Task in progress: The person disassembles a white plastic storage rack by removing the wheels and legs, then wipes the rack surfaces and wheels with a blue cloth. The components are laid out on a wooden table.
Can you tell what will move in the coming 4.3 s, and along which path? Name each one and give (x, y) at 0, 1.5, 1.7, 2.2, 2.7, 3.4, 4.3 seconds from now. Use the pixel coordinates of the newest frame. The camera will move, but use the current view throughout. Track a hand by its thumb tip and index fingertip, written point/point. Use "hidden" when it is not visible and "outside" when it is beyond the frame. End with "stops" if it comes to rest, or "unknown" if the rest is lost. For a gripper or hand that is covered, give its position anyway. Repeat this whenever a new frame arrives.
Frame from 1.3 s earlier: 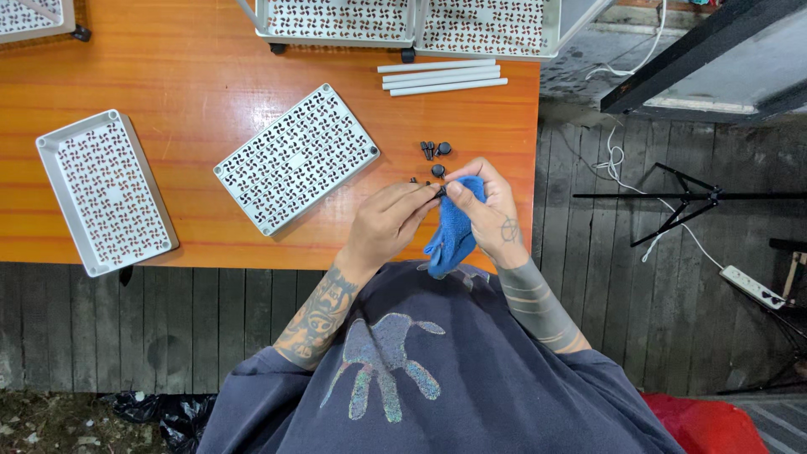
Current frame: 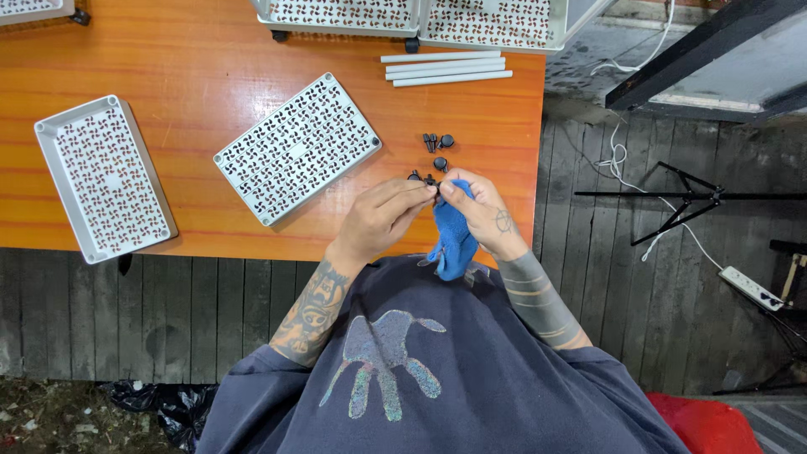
blue cloth: (453, 232) (483, 196) (477, 202) (439, 209) (373, 209) (330, 186) (341, 114)
small black plastic pin: (435, 189) (428, 193) (429, 198) (413, 191) (294, 114) (320, 74) (311, 67)
left hand: (426, 203)/(432, 191) (421, 195)/(427, 187) (421, 198)/(427, 192) (404, 193)/(411, 183) (295, 120)/(297, 104) (319, 79)/(321, 68) (313, 80)/(314, 69)
right hand: (446, 185)/(443, 198) (428, 202)/(438, 185) (425, 206)/(439, 196) (412, 202)/(426, 194) (356, 191)/(363, 193) (321, 168)/(327, 174) (310, 70)/(317, 62)

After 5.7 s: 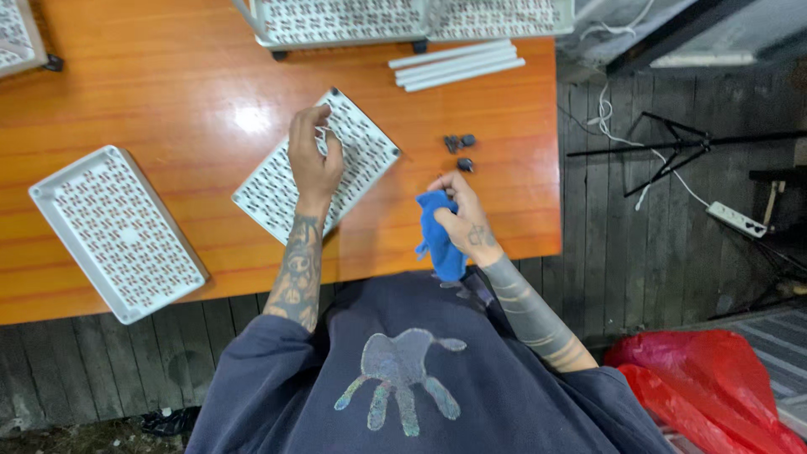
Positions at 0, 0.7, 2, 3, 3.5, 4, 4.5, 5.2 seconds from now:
blue cloth: (441, 236) (521, 265) (463, 245) (401, 251) (381, 264) (392, 273) (444, 257) (473, 256)
small black plastic pin: (449, 144) (432, 159) (447, 221) hidden hidden hidden (444, 244) (461, 228)
left hand: (330, 136)/(328, 114) (437, 159)/(429, 143) (448, 235)/(447, 222) (379, 245)/(381, 233) (362, 254)/(370, 245) (372, 260)/(377, 255) (437, 246)/(439, 235) (450, 229)/(458, 222)
right hand: (437, 210)/(433, 193) (522, 237)/(519, 226) (452, 213)/(453, 209) (397, 211)/(387, 217) (386, 225)/(379, 230) (399, 229)/(385, 237) (456, 226)/(443, 226) (478, 248)/(473, 241)

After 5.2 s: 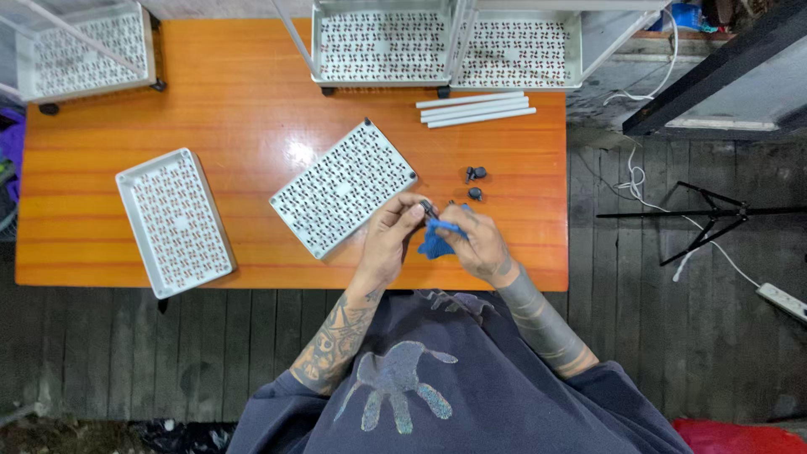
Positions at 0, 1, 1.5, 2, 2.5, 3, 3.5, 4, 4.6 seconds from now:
blue cloth: (438, 237) (433, 239) (349, 237) (271, 204) (312, 186) (322, 199) (501, 215) (499, 209) (468, 208)
small black plastic pin: (427, 209) (424, 203) (326, 218) (265, 189) stops
small black plastic pin: (469, 174) (469, 174) (469, 174) (469, 174) (469, 174) (469, 174) (469, 174) (452, 163) (376, 222)
left hand: (419, 210)/(427, 205) (420, 211)/(423, 202) (328, 227)/(326, 216) (274, 203)/(263, 187) (286, 198)/(281, 188) (278, 208)/(272, 190) (461, 168)/(467, 147) (448, 166)/(446, 158) (376, 232)/(371, 224)
right hand: (440, 227)/(441, 225) (439, 198)/(426, 200) (348, 212)/(350, 207) (277, 190)/(277, 183) (288, 197)/(284, 186) (312, 207)/(317, 197) (509, 201)/(521, 182) (491, 200)/(523, 165) (380, 226)/(378, 209)

